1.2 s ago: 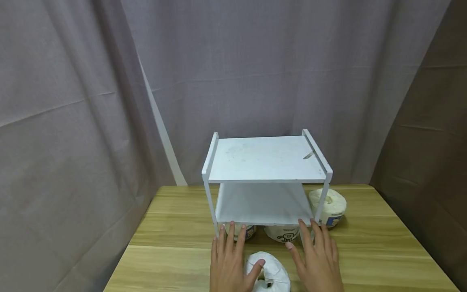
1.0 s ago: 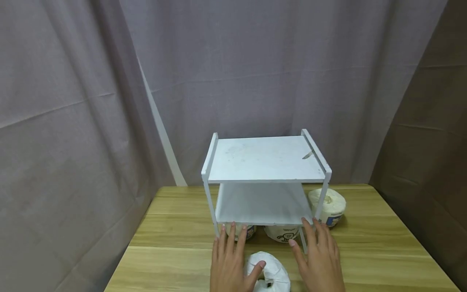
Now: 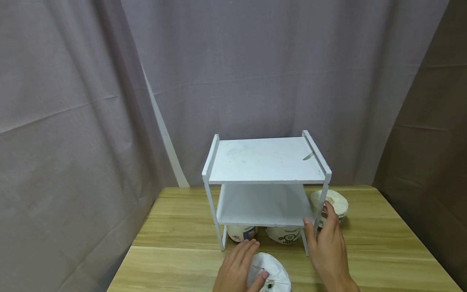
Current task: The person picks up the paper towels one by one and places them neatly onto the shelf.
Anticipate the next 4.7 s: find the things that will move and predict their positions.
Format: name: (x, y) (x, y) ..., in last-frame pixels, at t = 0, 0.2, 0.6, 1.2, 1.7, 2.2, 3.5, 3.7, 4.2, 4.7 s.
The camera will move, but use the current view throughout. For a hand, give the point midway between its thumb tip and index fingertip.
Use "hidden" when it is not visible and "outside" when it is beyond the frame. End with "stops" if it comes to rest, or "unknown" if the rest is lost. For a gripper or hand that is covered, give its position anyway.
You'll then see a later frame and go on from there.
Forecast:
white wrapped paper roll with cartoon print: (269, 277) (269, 277) (269, 277) (269, 275) (268, 280) (266, 282) (262, 281) (261, 281) (254, 272) (249, 266)
left hand: (271, 254) (274, 259) (280, 276) (282, 284) (282, 284) outside (270, 288) (269, 287) (262, 279) (257, 273)

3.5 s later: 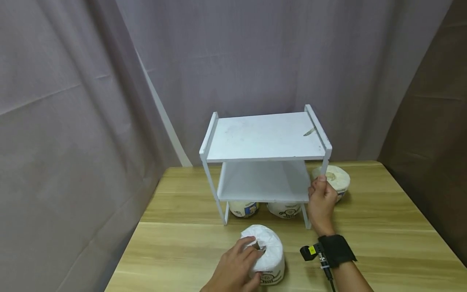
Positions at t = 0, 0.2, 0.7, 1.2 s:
white wrapped paper roll with cartoon print: (262, 255) (260, 255) (253, 247) (248, 241)
left hand: (269, 261) (268, 260) (261, 253) (255, 247)

